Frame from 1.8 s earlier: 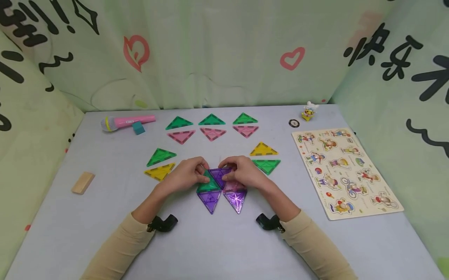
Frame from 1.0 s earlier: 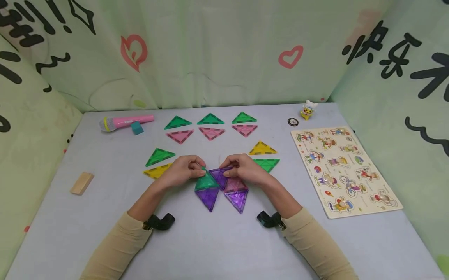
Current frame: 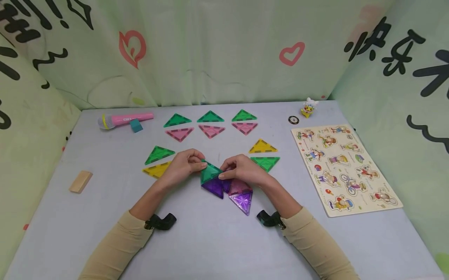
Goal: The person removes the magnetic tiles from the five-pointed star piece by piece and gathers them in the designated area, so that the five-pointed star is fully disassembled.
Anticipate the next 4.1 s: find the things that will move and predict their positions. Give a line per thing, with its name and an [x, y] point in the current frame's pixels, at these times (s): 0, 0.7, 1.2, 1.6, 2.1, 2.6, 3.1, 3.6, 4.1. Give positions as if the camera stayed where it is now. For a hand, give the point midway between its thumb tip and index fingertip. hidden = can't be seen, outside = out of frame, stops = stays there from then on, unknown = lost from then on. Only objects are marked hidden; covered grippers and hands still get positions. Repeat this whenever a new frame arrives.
green triangular magnetic tile: [209, 173] [197, 160] [198, 158] stops
purple triangular magnetic tile: [215, 187] [214, 191] [214, 190] [214, 190] [213, 189] [212, 182] [207, 161] [225, 145] [228, 147]
left hand: [212, 161] [202, 150] [204, 149] [203, 148] [215, 183] [214, 180] [209, 159] [227, 147] [228, 147]
right hand: [225, 174] [225, 178] [227, 177] [227, 176] [228, 171] [228, 174] [227, 176] [227, 183] [228, 183]

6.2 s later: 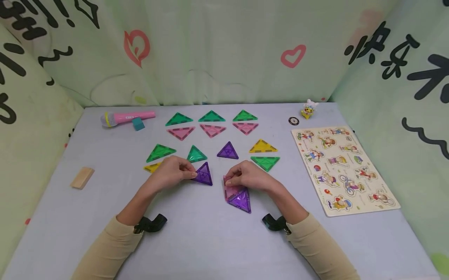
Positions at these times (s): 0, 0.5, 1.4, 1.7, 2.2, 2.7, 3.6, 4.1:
pink triangular magnetic tile: [232, 189] [229, 188] [227, 186] [227, 187] [222, 180] [221, 174] [225, 176] [225, 176]
purple triangular magnetic tile: [242, 201] [241, 200] [238, 197] [238, 197] [234, 187] [242, 193] [240, 194] [218, 207]
left hand: [202, 175] [200, 179] [226, 174] [228, 176] [221, 170] [220, 167] [214, 163] [201, 156]
right hand: [231, 182] [233, 180] [231, 177] [231, 178] [238, 179] [244, 186] [242, 187] [222, 197]

